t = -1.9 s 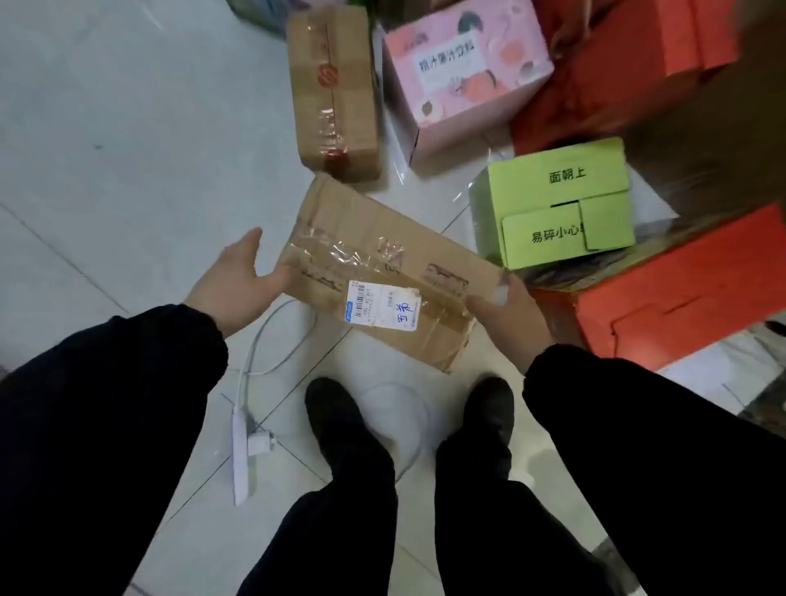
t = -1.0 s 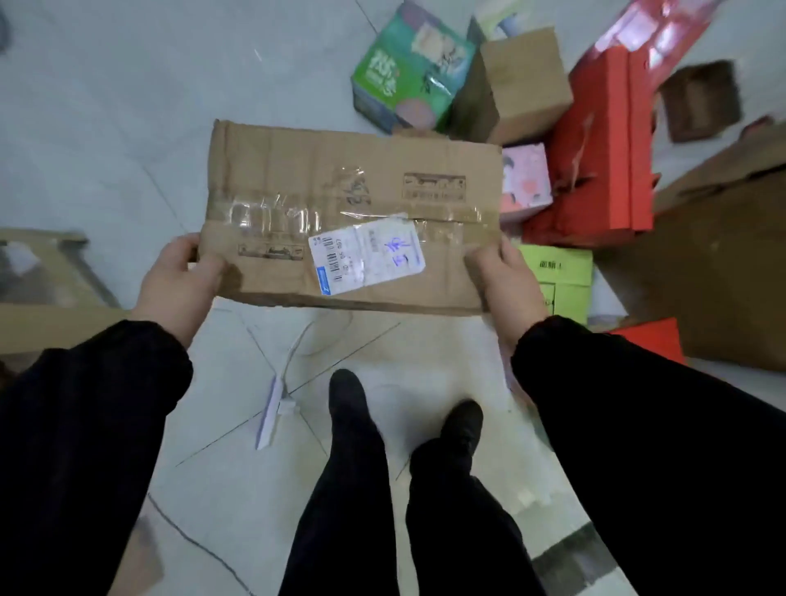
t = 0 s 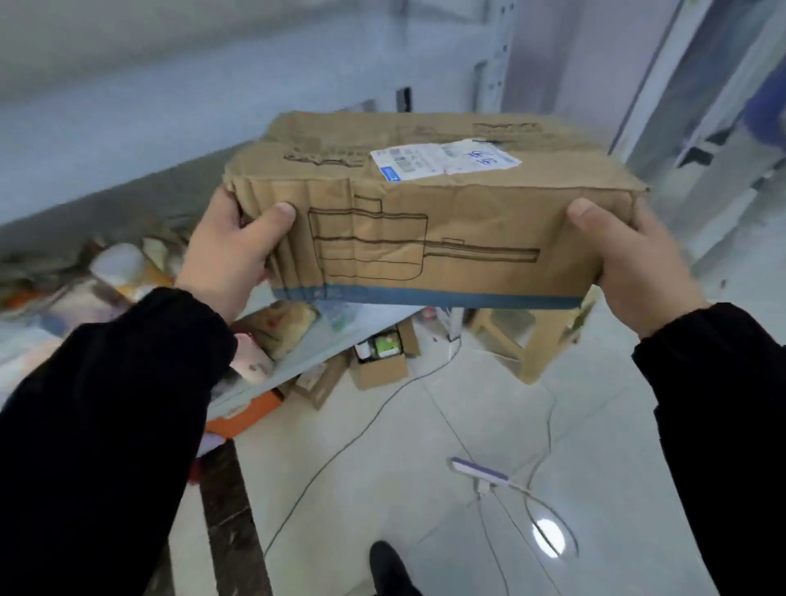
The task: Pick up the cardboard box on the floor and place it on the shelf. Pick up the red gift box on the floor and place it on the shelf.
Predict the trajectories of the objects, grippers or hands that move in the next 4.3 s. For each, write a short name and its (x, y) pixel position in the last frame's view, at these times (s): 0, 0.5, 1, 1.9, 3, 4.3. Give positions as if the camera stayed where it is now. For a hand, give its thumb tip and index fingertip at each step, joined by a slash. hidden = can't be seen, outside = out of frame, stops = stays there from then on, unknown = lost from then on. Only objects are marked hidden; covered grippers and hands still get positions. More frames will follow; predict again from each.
large cardboard box with blue stripe and white label: (430, 211) outside outside outside outside hidden
left hand: (283, 198)/(272, 174) outside outside outside outside (733, 316)/(764, 319)
right hand: (569, 198)/(573, 182) outside outside outside outside outside

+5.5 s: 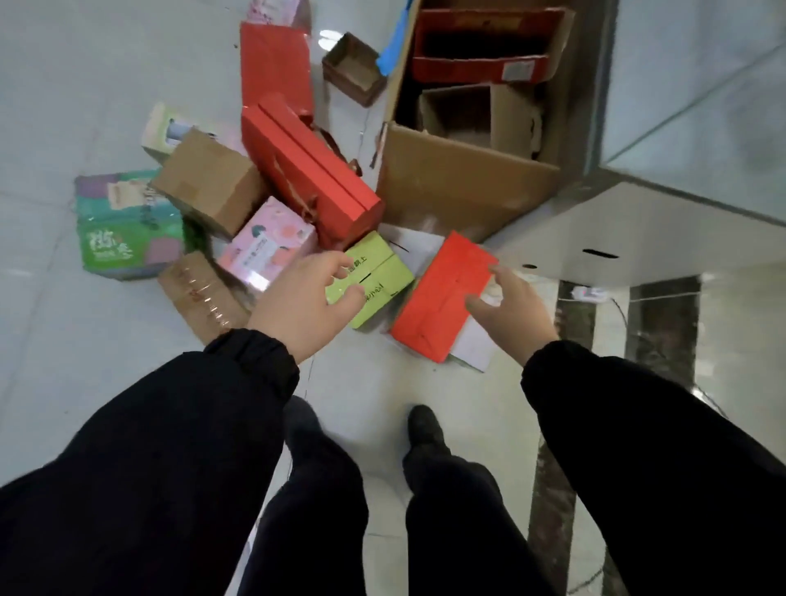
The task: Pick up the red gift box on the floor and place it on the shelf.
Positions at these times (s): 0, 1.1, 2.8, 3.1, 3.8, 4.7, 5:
left hand: (360, 287)/(354, 263) (402, 329)/(412, 291) unknown
right hand: (466, 298)/(486, 270) (453, 337)/(463, 306) unknown

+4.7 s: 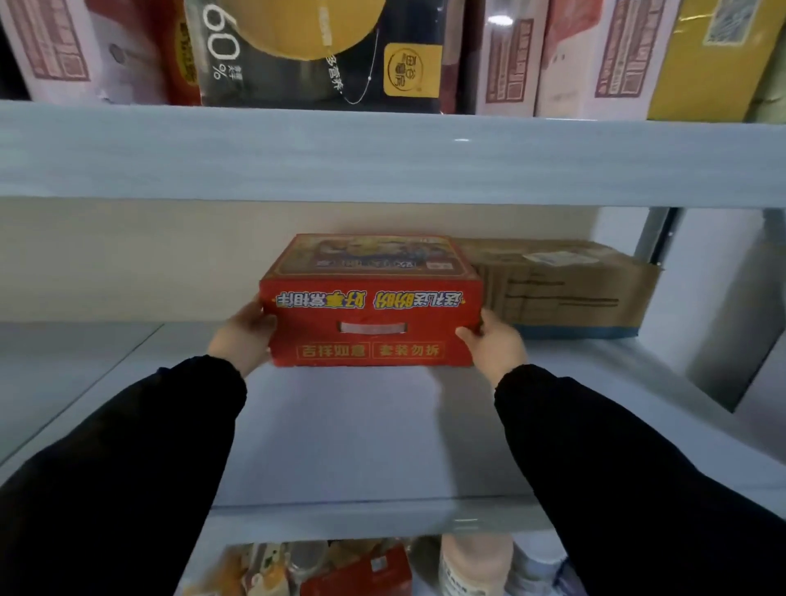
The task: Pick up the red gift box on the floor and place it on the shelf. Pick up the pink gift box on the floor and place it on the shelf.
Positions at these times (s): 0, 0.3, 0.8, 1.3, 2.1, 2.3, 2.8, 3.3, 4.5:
red gift box with cartoon print: (371, 304) (374, 292) (369, 286) (368, 278) stops
left hand: (270, 321)/(281, 312) (277, 316)/(296, 306) (282, 301)/(265, 287) (538, 453)/(551, 416) unknown
right hand: (459, 326)/(464, 318) (457, 309)/(464, 317) (451, 309)/(465, 326) (615, 530)/(645, 474) unknown

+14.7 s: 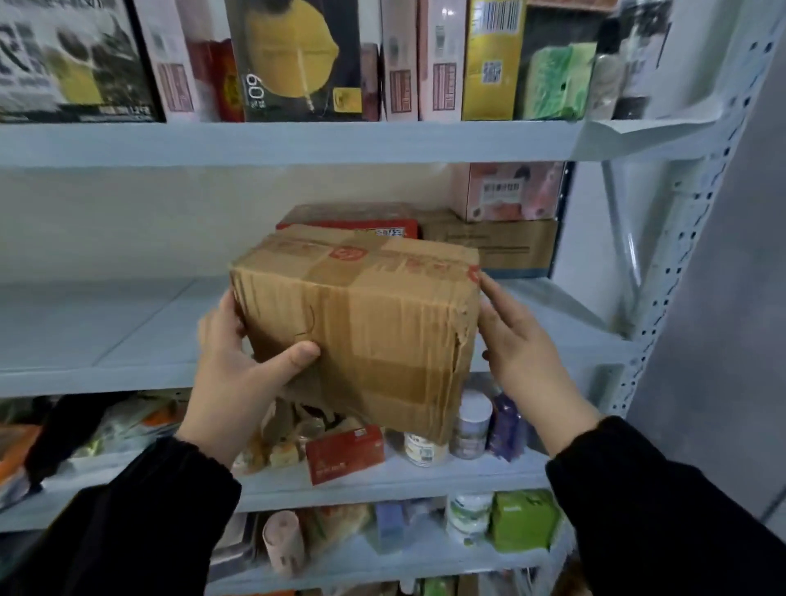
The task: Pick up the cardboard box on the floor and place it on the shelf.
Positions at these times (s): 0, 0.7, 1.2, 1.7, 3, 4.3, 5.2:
small cardboard box with red-printed tape: (356, 326) (446, 224) (437, 201) (416, 196) (424, 188) (433, 199) hidden
left hand: (321, 340)/(260, 276) (391, 244)/(387, 210) (391, 204)/(372, 180) (376, 208)/(362, 189) (387, 220)/(384, 200) (468, 278)/(464, 266) unknown
right hand: (474, 285)/(463, 261) (494, 231)/(501, 195) (476, 194)/(484, 179) (459, 199)/(474, 171) (448, 227)/(450, 193) (502, 298)/(507, 278) unknown

